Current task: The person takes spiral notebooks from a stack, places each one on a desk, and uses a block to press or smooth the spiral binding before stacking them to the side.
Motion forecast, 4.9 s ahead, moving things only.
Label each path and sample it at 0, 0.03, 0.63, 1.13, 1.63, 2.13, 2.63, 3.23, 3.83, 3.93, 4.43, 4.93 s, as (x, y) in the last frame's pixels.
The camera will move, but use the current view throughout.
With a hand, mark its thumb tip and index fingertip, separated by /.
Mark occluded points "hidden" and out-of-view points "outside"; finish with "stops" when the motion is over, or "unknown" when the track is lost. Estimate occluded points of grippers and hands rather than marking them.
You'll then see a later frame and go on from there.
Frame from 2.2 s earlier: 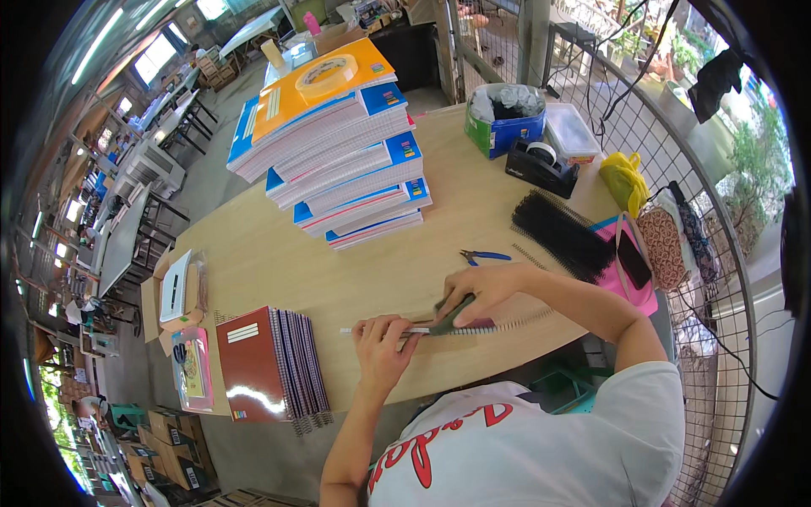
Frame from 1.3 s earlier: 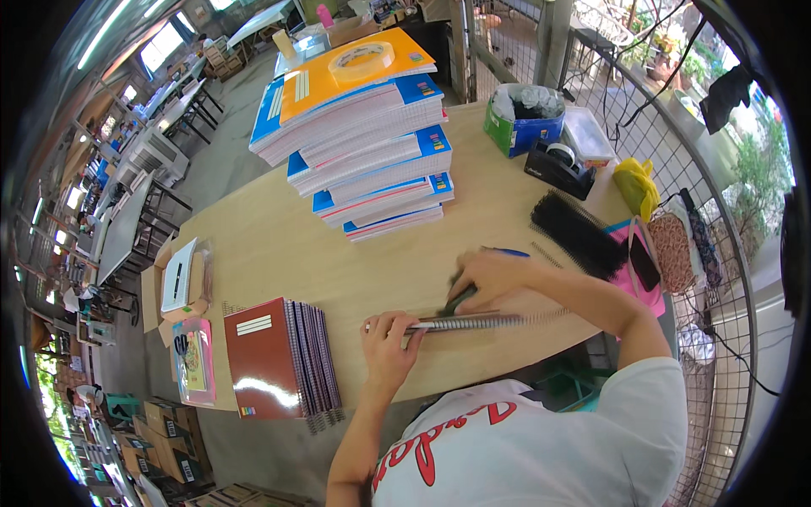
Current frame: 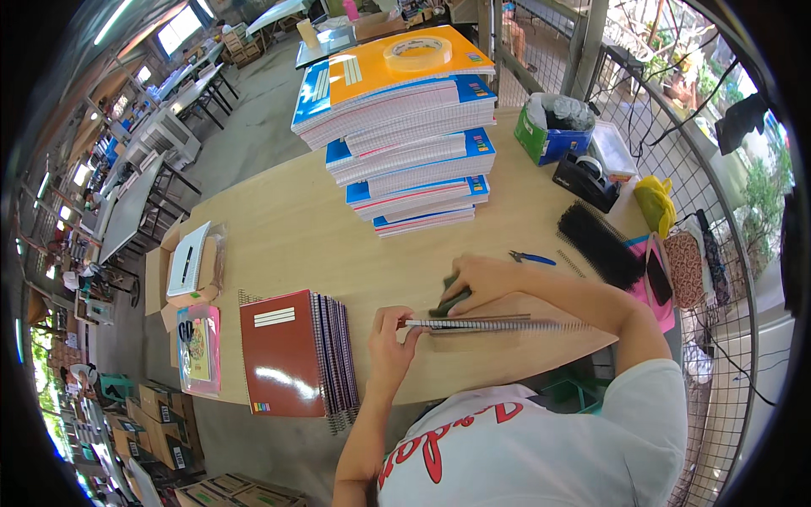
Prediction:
purple spiral notebook: (466, 326) (466, 325) (465, 327) (474, 319) (481, 317) (484, 310) (531, 245) (530, 269) stops
orange notebook: (408, 63) (408, 63) (408, 63) (408, 63) (408, 63) (408, 63) (408, 63) (408, 63) (522, 8) (559, 52) (396, 299) (480, 325)
blue-handled pliers: (527, 257) (527, 257) (527, 257) (497, 239) (403, 270) (443, 283) (591, 210) (554, 252) stops
roll of clear tape: (417, 53) (417, 53) (417, 53) (417, 53) (417, 53) (417, 53) (417, 53) (417, 53) (331, 75) (337, 71) stops
left hand: (422, 328)/(410, 316) (422, 328)/(409, 314) (429, 335)/(412, 318) (419, 321)/(409, 309) (425, 317)/(404, 296) (428, 311)/(399, 289) (341, 269)/(330, 256) (361, 68)/(346, 49) (326, 79)/(328, 60) (366, 103)/(359, 80) (368, 322)/(365, 314) (426, 335)/(420, 317)
right hand: (453, 318)/(439, 307) (451, 313)/(438, 303) (475, 273)/(470, 249) (502, 258)/(499, 236) (422, 301)/(417, 298) (456, 295)/(453, 279) (572, 239)/(562, 204) (504, 104)/(509, 104) (579, 56)/(583, 43) (618, 109)/(622, 93) (468, 300)/(469, 291) (522, 332)/(523, 310)

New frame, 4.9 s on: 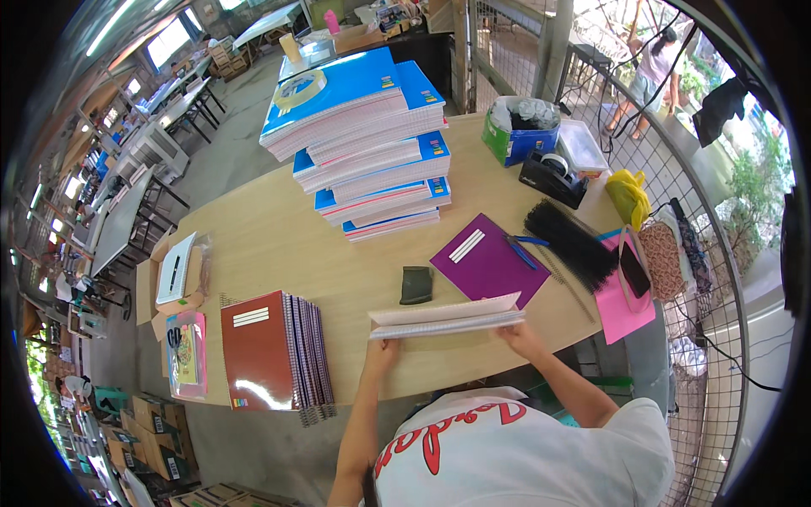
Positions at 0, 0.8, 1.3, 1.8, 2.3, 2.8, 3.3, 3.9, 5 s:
orange notebook: (446, 321) (409, 322) (409, 321) (408, 331) (410, 324) (410, 322) (414, 324) (413, 329) (420, 329)
dark green block: (417, 285) (417, 285) (417, 285) (417, 285) (417, 285) (417, 285) (417, 285) (490, 300) (465, 300)
black spiral coil: hidden (551, 261) (546, 267) (518, 300) (523, 297) (532, 298) (526, 325) (525, 327) (487, 333)
left hand: (396, 333)/(390, 316) (481, 309)/(468, 296) (471, 308)/(467, 301) (461, 336)/(470, 329) (464, 320)/(469, 316) (463, 317)/(465, 314) (487, 336)/(486, 330) (467, 334)/(457, 330) (429, 331)/(410, 323)
right hand: (488, 327)/(487, 304) (555, 264)/(553, 260) (553, 266)/(546, 256) (493, 316)/(485, 312) (490, 324)/(488, 312) (481, 320)/(480, 306) (435, 295)/(424, 267) (499, 324)/(479, 314) (471, 314)/(458, 310)

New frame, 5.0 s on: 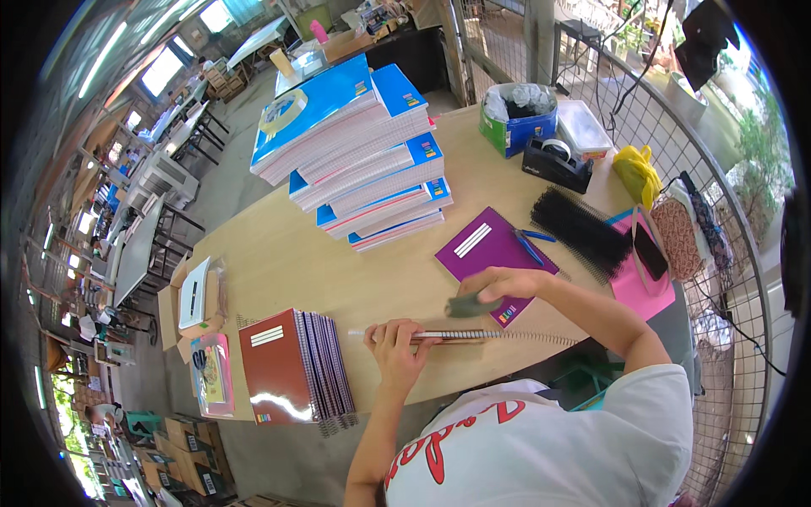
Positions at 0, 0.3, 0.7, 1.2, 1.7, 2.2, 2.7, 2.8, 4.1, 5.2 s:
orange notebook: (428, 336) (424, 337) (433, 338) (431, 338) (431, 336) (433, 336) (429, 336) (432, 338) (435, 335) (431, 314)
dark green block: (470, 304) (450, 315) (434, 324) (425, 309) (413, 308) (397, 311) (376, 324) (376, 322) (410, 310) (410, 310)
blue-handled pliers: (530, 241) (530, 241) (530, 241) (530, 241) (530, 241) (530, 241) (530, 241) (530, 241) (348, 281) hidden
black spiral coil: (497, 335) (484, 333) (482, 341) (463, 342) (461, 337) (455, 329) (446, 330) (435, 340) (451, 329) (430, 282)
left hand: (438, 337)/(418, 331) (438, 338)/(410, 328) (408, 338)/(373, 332) (408, 338)/(374, 331) (407, 339)/(373, 326) (373, 337)/(348, 323) (374, 339)/(341, 322) (375, 338)/(344, 322) (381, 328)/(367, 313) (392, 308)/(391, 292)
right hand: (477, 318)/(465, 314) (460, 324)/(450, 313) (446, 330)/(434, 321) (431, 320)/(429, 307) (413, 323)/(407, 316) (404, 328)/(398, 317) (386, 324)/(383, 323) (385, 323)/(381, 322) (369, 310)/(357, 305) (510, 250)/(524, 222)

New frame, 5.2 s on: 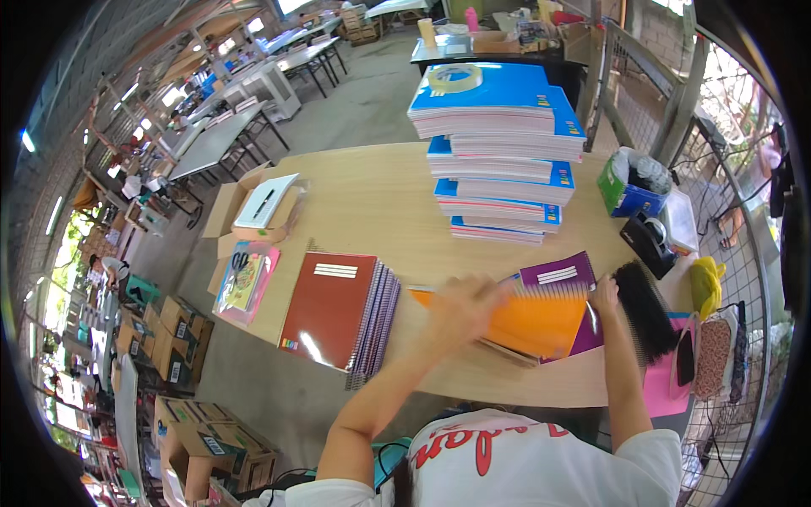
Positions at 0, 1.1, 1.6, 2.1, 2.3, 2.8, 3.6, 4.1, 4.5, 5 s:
purple spiral notebook: (563, 285) (318, 317) (319, 317) (323, 311) stops
light blue notebook: (482, 87) (482, 87) (482, 87) (482, 87) (471, 89) (437, 39) (424, 295) (427, 305) (499, 349) (498, 329)
roll of clear tape: (455, 77) (455, 77) (455, 77) (420, 84) (440, 85) (517, 67) (505, 86) stops
left hand: (481, 300)/(489, 286) (271, 306)/(286, 297) (285, 319)/(283, 295) (390, 119)/(378, 112) (418, 105)/(404, 110) (358, 39)/(348, 21) (402, 303)/(397, 291) (408, 309)/(403, 299) (450, 354)/(457, 327) (521, 337)/(534, 312)
right hand: (574, 298)/(595, 279) (361, 298)/(379, 268) (356, 257)/(360, 258) (452, 94)/(447, 82) (452, 96)/(451, 89) (506, 81)/(513, 72) (464, 318)/(467, 306) (472, 329)/(475, 317) (523, 365)/(529, 343) (553, 345)/(557, 324)

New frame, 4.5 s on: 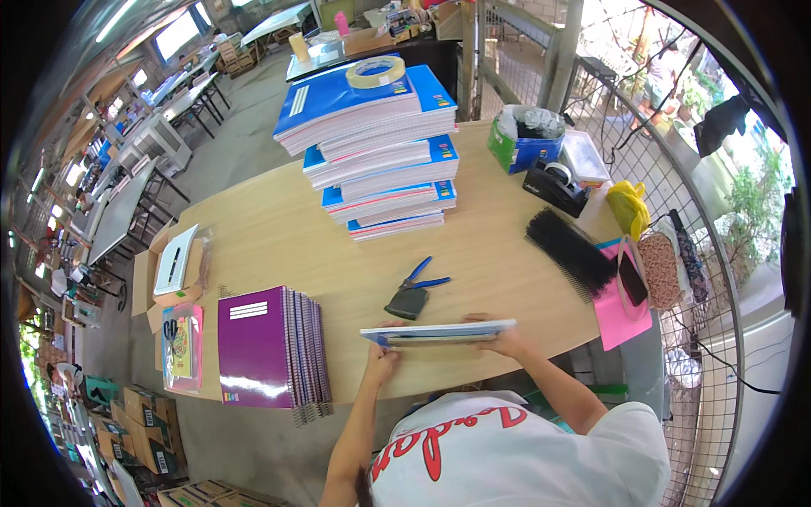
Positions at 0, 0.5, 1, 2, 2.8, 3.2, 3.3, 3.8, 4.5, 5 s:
light blue notebook: (437, 333) (429, 315) (439, 308) (441, 311) (440, 321) (434, 312) (437, 311) (436, 315) (433, 319) (430, 322)
black spiral coil: hidden hidden (543, 253) (542, 284) (540, 293) (540, 296) (550, 300) (545, 298) (533, 310) (531, 309)
left hand: (394, 352)/(391, 324) (454, 316)/(458, 288) (501, 296)/(491, 280) (490, 305)/(491, 298) (484, 334)/(496, 324) (490, 312)/(492, 302) (489, 311)/(491, 301) (484, 316)/(490, 307) (509, 322)/(505, 314) (510, 322)/(505, 315)
right hand: (469, 341)/(467, 318) (493, 313)/(491, 291) (544, 257)/(545, 251) (516, 294)/(508, 288) (522, 324)/(513, 320) (514, 309)/(513, 301) (514, 309)/(513, 300) (506, 313)/(508, 304) (426, 296)/(416, 277) (420, 278)/(432, 265)

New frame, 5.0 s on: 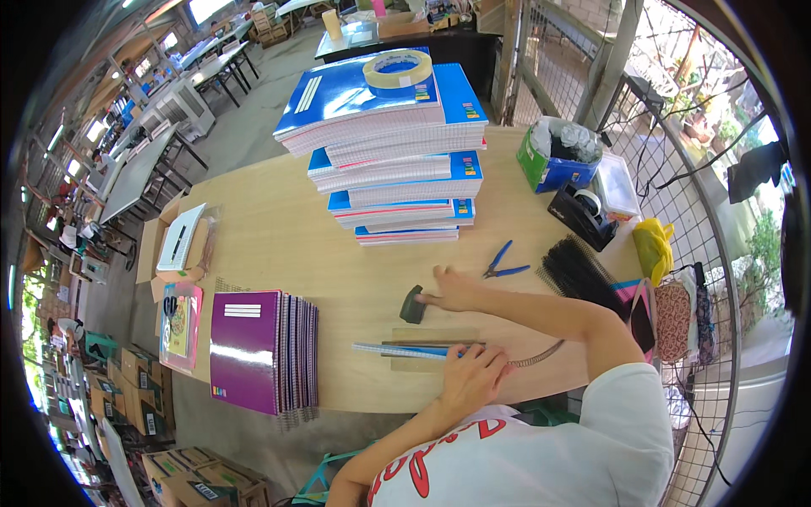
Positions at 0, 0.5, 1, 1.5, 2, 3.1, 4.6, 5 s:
light blue notebook: (428, 352) (434, 353) (437, 355) (442, 346) (433, 357) (442, 358) (436, 357) (451, 363)
dark green block: (413, 305) (434, 314) (525, 342) (546, 326) (527, 365) (516, 338) (479, 332) (456, 346)
black spiral coil: (535, 359) (542, 365) (545, 352) (543, 338) (543, 376) (543, 366) (501, 368) (503, 380)
left hand: (511, 368)/(506, 360) (500, 371)/(501, 364) (484, 366)/(483, 362) (487, 354)/(485, 344) (486, 368)/(486, 365) (485, 370)/(483, 342) (430, 361)/(407, 350) (426, 359)/(408, 350)
right hand: (427, 295)/(443, 282) (441, 334)/(420, 307) (524, 356)/(504, 343) (547, 314)/(520, 315) (529, 359)/(517, 349) (516, 357)/(503, 337) (481, 349)/(471, 331) (463, 348)/(450, 336)

